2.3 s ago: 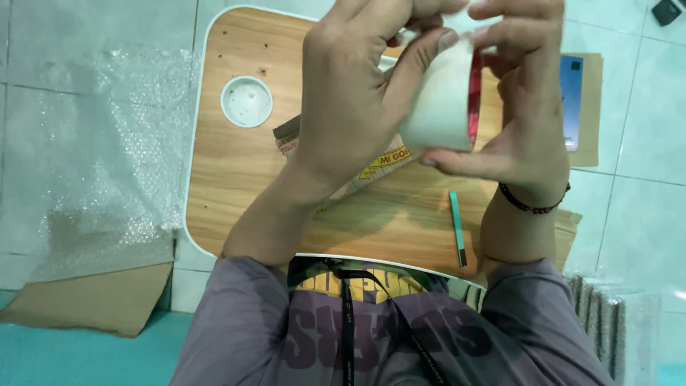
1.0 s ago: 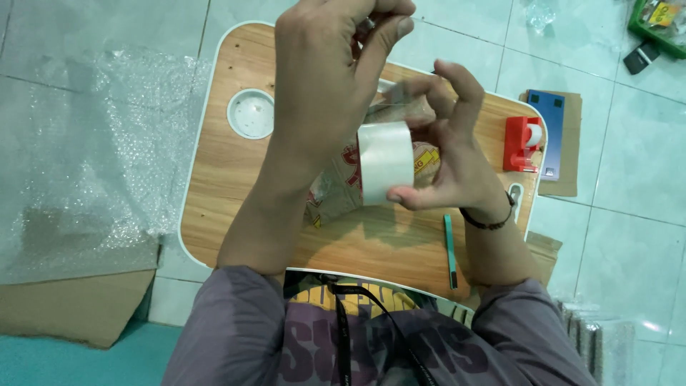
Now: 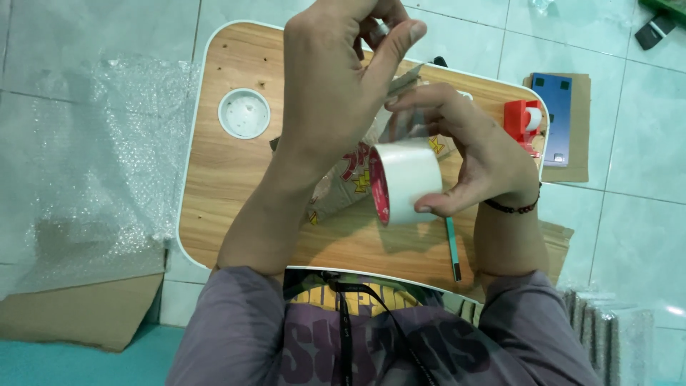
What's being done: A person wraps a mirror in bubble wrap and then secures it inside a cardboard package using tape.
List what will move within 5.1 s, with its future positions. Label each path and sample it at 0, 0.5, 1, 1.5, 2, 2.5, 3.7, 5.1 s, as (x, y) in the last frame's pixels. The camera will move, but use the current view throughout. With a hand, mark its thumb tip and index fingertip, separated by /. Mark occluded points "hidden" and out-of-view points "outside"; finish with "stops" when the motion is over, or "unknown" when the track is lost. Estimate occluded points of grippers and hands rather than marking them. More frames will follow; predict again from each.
roll of clear packing tape: (407, 181) (401, 183) (401, 182) (413, 183) (529, 180) (546, 188) (500, 189) (496, 210)
teal utility knife: (452, 244) (452, 244) (452, 244) (452, 244) (442, 228) (413, 186) (505, 150) (397, 202)
left hand: (423, 31)/(409, 30) (419, 35)/(405, 30) (419, 28)/(404, 21) (432, 26)/(407, 16) (455, 246)/(457, 223) (393, 197)/(405, 185) (483, 168)/(509, 147) (380, 210)/(391, 193)
right hand: (418, 207)/(397, 109) (414, 207)/(388, 112) (408, 205)/(390, 80) (424, 200)/(408, 71) (541, 202)/(631, 71) (557, 216)/(646, 80) (505, 209)/(558, 81) (483, 206)/(496, 131)

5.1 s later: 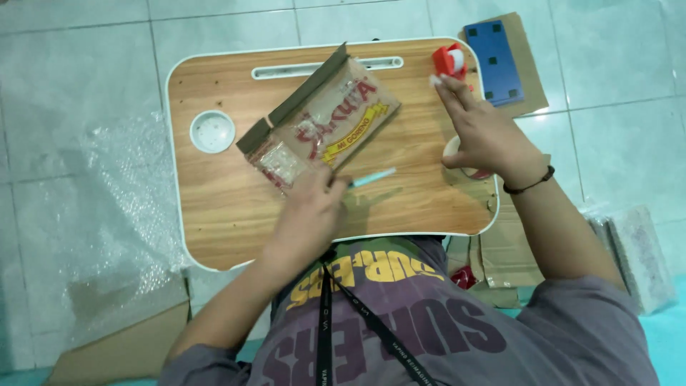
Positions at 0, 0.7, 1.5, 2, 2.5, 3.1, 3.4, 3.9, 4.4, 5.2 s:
teal utility knife: (367, 179) (357, 204) stops
left hand: (337, 196)/(344, 175) (356, 154)/(331, 101) (238, 109)/(235, 111) (251, 142)/(250, 149) (249, 144)/(250, 148) (252, 143)/(252, 147) (255, 144)/(252, 149) (252, 145)/(241, 148) (256, 148)/(261, 141) (250, 158)/(251, 161)
right hand: (449, 159)/(438, 79) (374, 132)/(355, 110) (271, 134)/(278, 86) (275, 161)/(282, 137) (271, 162)/(280, 138) (274, 161)/(283, 137) (278, 160)/(288, 137) stops

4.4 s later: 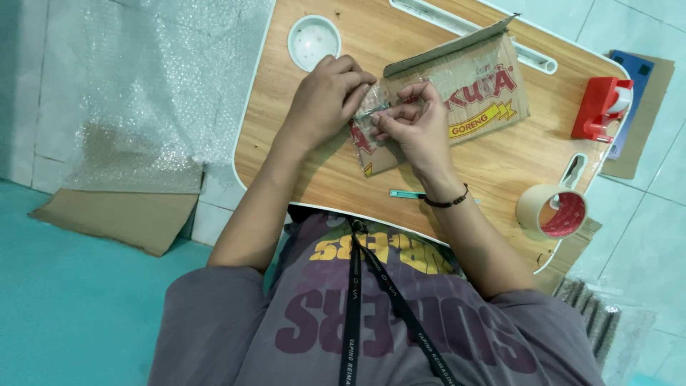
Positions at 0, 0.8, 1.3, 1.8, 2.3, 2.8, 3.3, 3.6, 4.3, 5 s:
printed cardboard package: (442, 103) (443, 99) (438, 101) (436, 82) (447, 94) (446, 90) (427, 94) (424, 94) stops
left hand: (363, 88)/(371, 83) (349, 94)/(343, 97) (333, 106)/(350, 81) (406, 163)/(394, 114) (424, 153)/(453, 93) (434, 150)/(446, 97) (447, 163)/(435, 116) (458, 140)/(453, 115) (455, 130)/(453, 121) (459, 126)/(453, 118)
right hand: (379, 117)/(402, 97) (378, 118)/(405, 95) (376, 120)/(401, 99) (410, 134)/(419, 100) (457, 146)/(477, 106) (460, 143)/(480, 115) (478, 144)/(485, 112) (476, 142)/(489, 112) (468, 140)/(476, 135) (475, 133)/(480, 137)

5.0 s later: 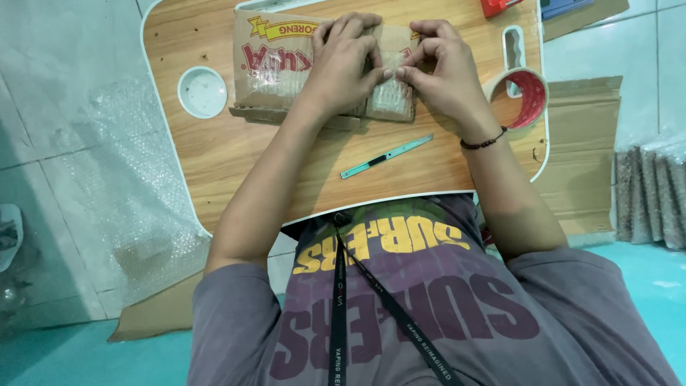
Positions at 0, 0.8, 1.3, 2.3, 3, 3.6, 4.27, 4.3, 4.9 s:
printed cardboard package: (325, 69) (324, 67) (325, 68) (320, 66) (348, 58) (351, 59) stops
left hand: (386, 74)/(373, 72) (385, 73)/(372, 74) (386, 73)/(373, 58) (396, 55)/(383, 22) (337, 79)/(292, 38) (335, 75)/(286, 40) (302, 47)/(304, 35) (304, 48)/(303, 35) (334, 53)/(304, 4)
right hand: (399, 72)/(406, 72) (399, 72)/(407, 75) (394, 72)/(406, 66) (405, 68)/(399, 30) (370, 142)/(396, 80) (386, 133)/(387, 32) (389, 135)/(357, 37) stops

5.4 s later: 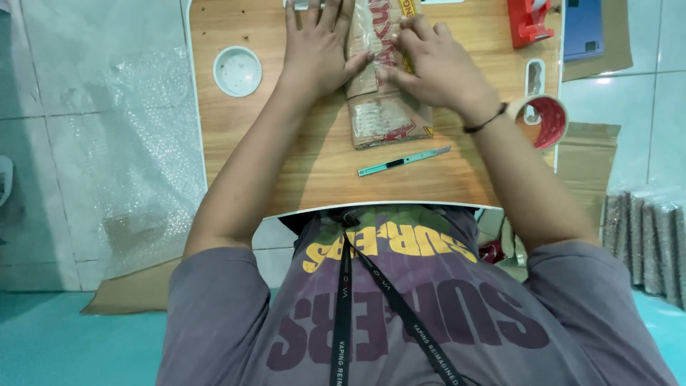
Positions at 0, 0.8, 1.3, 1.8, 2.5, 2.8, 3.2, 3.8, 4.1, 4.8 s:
roll of clear packing tape: (536, 122) (536, 122) (536, 122) (536, 122) (536, 122) (527, 120) (487, 129) (429, 132) (415, 123) (409, 146)
printed cardboard package: (388, 60) (385, 57) (386, 62) (391, 58) (359, 66) (364, 68) (370, 71) stops
left hand: (371, 50)/outside (364, 85)/outside (364, 83)/outside (388, 82)/(330, 2) (319, 72)/(346, 6) (328, 84)/(352, 25) (368, 68)/(371, 19) (417, 105)/(411, 106) (402, 93)/(396, 90) (407, 28)/(398, 27)
right hand: (391, 82)/(399, 38) (375, 72)/(396, 26) (372, 80)/(398, 28) (393, 75)/(394, 30) (398, 125)/(405, 95) (491, 132)/(562, 81) (470, 153)/(496, 96) (420, 165)/(441, 95) (407, 160)/(438, 134) (400, 181)/(407, 108)

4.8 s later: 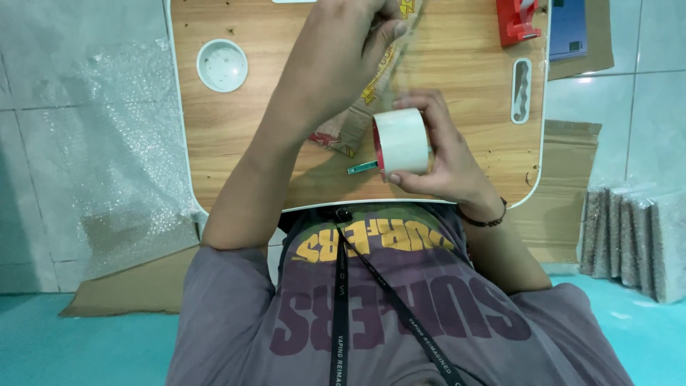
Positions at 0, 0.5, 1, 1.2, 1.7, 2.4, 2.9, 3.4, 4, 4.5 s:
roll of clear packing tape: (401, 143) (392, 150) (402, 152) (399, 161) (404, 167) (465, 162) (447, 155) (447, 156) (472, 159) (483, 131)
teal utility knife: (367, 166) (367, 166) (367, 166) (367, 166) (367, 166) (377, 156) (439, 128) (468, 124) (433, 109) (439, 153)
left hand: (401, 25)/(392, 23) (384, 10)/(380, 13) (389, 11)/(384, 11) (397, 24)/(390, 27) (401, 23)/(390, 29) (347, 165)/(348, 153) (376, 151)/(398, 113) (410, 143)/(423, 111) (396, 126)/(394, 115) (407, 181)/(409, 160)
right hand: (392, 177)/(399, 104) (386, 161)/(402, 101) (402, 173)/(422, 78) (400, 184)/(411, 77) (406, 192)/(391, 69) (450, 187)/(501, 49) (431, 171)/(470, 58) (431, 169)/(468, 63) (452, 175)/(508, 53) (462, 147)/(509, 43)

